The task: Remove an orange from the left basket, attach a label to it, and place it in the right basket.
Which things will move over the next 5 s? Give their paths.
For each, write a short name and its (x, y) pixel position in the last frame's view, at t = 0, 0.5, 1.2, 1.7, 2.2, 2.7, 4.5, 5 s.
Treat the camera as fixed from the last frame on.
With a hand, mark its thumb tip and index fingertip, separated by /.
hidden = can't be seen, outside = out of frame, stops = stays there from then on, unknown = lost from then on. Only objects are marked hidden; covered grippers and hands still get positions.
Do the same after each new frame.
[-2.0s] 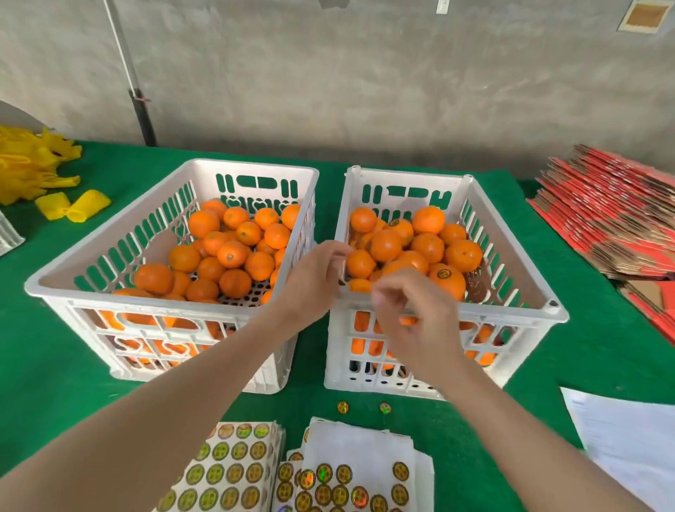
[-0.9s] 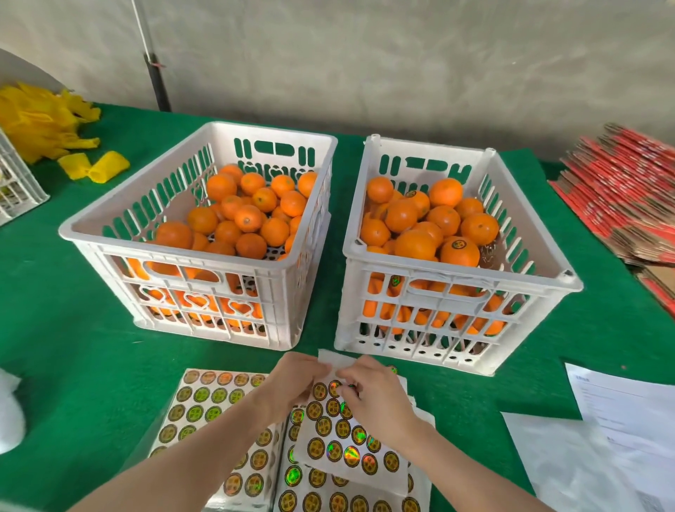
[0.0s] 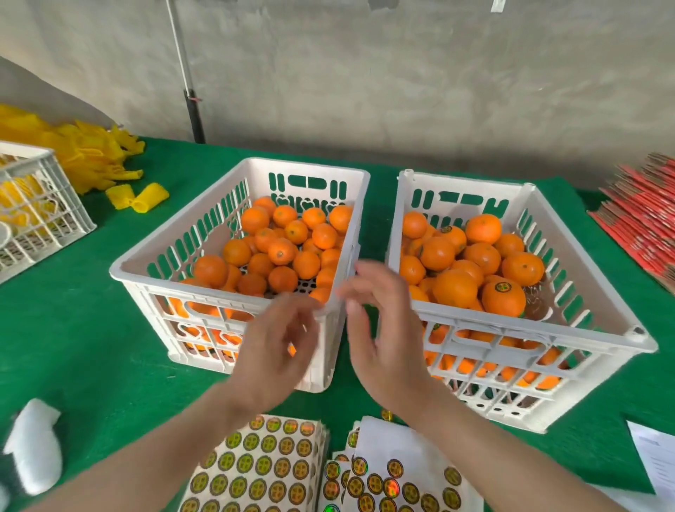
orange: (282, 251) (283, 233) (285, 202) (351, 230) (350, 238) (361, 251) (526, 314) (526, 314)
orange: hidden hidden hidden hidden hidden hidden (302, 251) (292, 219)
round gold sticker: hidden hidden hidden hidden (390, 243) (377, 247) (522, 304) (522, 304)
right hand: (346, 295)/(346, 260) (297, 259)/(295, 199) (301, 225)/(315, 184) (372, 195)/(360, 206) (394, 228)/(381, 237) (380, 232)/(381, 247) (310, 253)/(308, 243) (324, 272)/(304, 237)

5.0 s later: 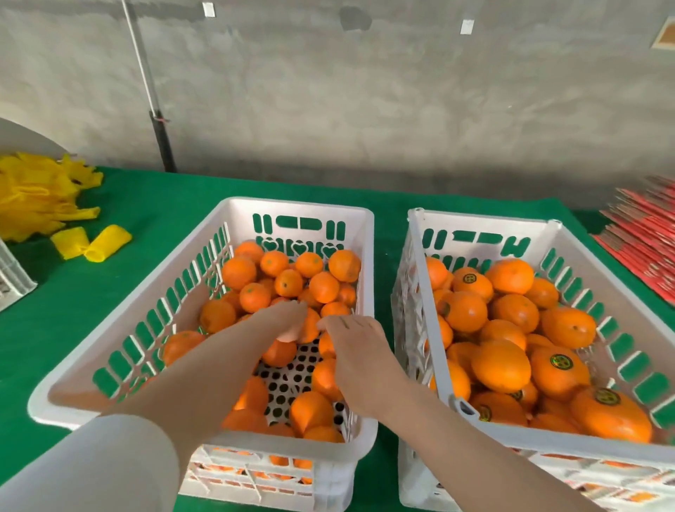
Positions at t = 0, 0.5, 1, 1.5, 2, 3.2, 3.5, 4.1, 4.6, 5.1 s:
orange: (299, 290) (283, 251) (381, 501) outside outside outside outside outside (522, 272) hidden
round gold sticker: hidden hidden hidden hidden outside outside outside outside (569, 284) hidden
right hand: (346, 360)/(316, 313) (338, 338)/(320, 304) outside outside outside outside outside outside (516, 301)/(559, 251) (501, 266)/(513, 230)

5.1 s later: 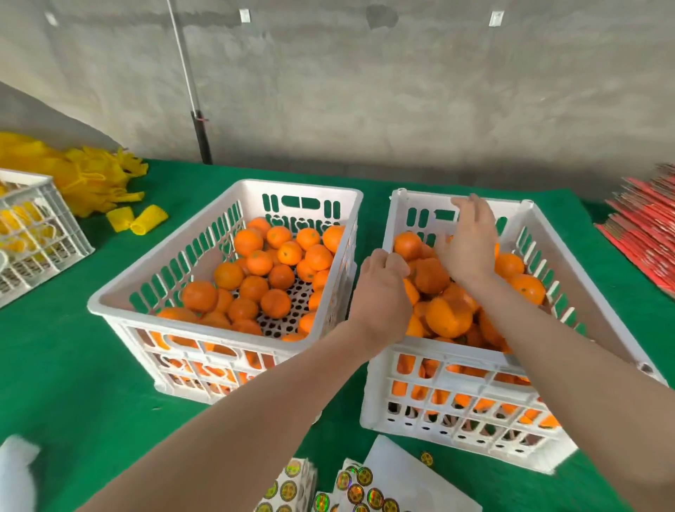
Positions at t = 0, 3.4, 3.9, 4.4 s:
orange: hidden (255, 323) (259, 319) (269, 273)
right hand: (445, 231)/(456, 200) (234, 324)/(256, 321) (225, 293)/(261, 299) (254, 250)/(263, 253)

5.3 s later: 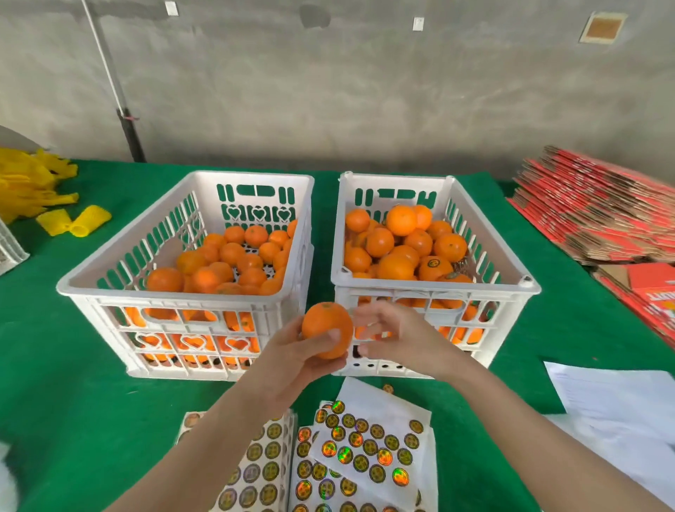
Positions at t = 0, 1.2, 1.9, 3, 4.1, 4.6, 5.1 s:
label sheet: (371, 443) (368, 436) (367, 442) (369, 430) stops
orange: (327, 328) (320, 374) (324, 370) (332, 356) hidden (471, 267) (471, 267)
round gold sticker: hidden hidden (342, 400) (343, 361) hidden hidden hidden
left hand: (340, 339)/(338, 315) (330, 367)/(321, 364) (333, 352)/(335, 366) (343, 341)/(351, 338) (347, 258)/(356, 256) (274, 238)/(279, 237) (252, 267)/(240, 252)
right hand: (354, 350)/(349, 318) (345, 375)/(354, 379) (341, 387)/(345, 392) (340, 352)/(345, 353) (445, 265)/(460, 230) (292, 264)/(279, 254) (293, 275)/(289, 272)

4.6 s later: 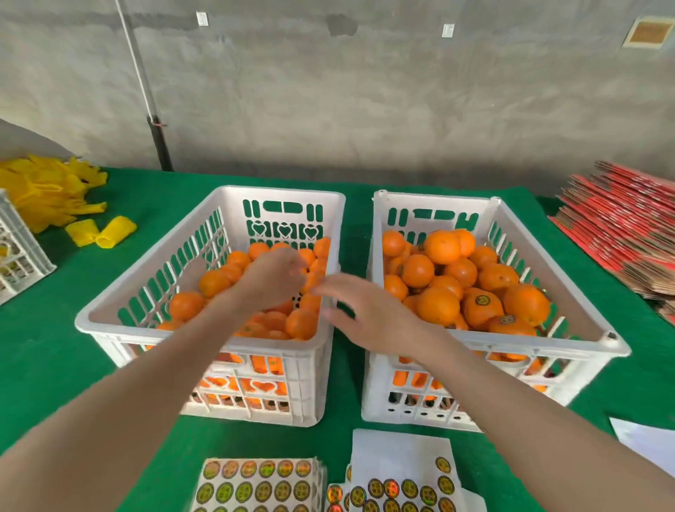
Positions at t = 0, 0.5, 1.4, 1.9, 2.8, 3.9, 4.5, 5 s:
label sheet: (406, 475) (406, 475) (387, 508) outside (371, 506) stops
orange: hidden (261, 306) (381, 438) (396, 432) (400, 405) (384, 387) (404, 278) (399, 288)
orange: hidden hidden hidden hidden hidden hidden (303, 324) (309, 309)
round gold sticker: (443, 464) (443, 464) (427, 461) (425, 468) (442, 415) (395, 397) (411, 275) hidden
left hand: (302, 268)/(307, 266) (278, 301)/(265, 282) (407, 444)/(394, 430) (427, 437)/(412, 426) (406, 389)/(416, 389) (385, 366)/(399, 356) (266, 268)/(276, 261) unknown
right hand: (324, 303)/(309, 290) (326, 317)/(320, 312) (432, 458)/(432, 446) (433, 470)/(429, 469) (444, 412)/(446, 410) (366, 437)/(375, 353) (396, 297)/(403, 270) (383, 343)/(381, 355)

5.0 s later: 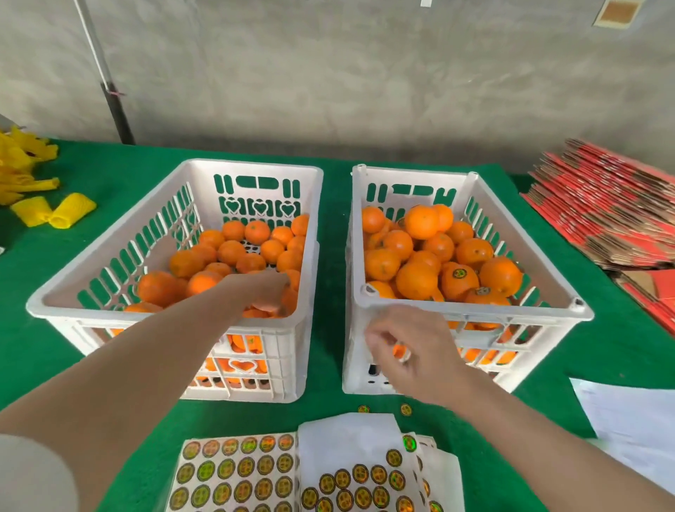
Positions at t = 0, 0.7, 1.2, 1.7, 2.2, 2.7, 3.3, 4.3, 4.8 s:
label sheet: (356, 470) (356, 479) (355, 480) (348, 488) (364, 472) stops
orange: (294, 289) (307, 258) (367, 411) (369, 414) (385, 394) (372, 376) (355, 369) (446, 250) (446, 253)
orange: hidden hidden hidden hidden hidden hidden hidden (262, 310) (253, 275)
round gold sticker: (393, 457) (393, 454) (407, 462) (408, 452) (431, 399) (418, 384) (376, 389) (440, 272) (456, 241)
right hand: (372, 320)/(369, 332) (388, 412)/(383, 388) (402, 432)/(398, 427) (401, 449)/(403, 449) (415, 374)/(417, 382) (401, 358)/(405, 368) (365, 365)/(364, 363) (437, 266)/(456, 232) (322, 294)/(287, 296)

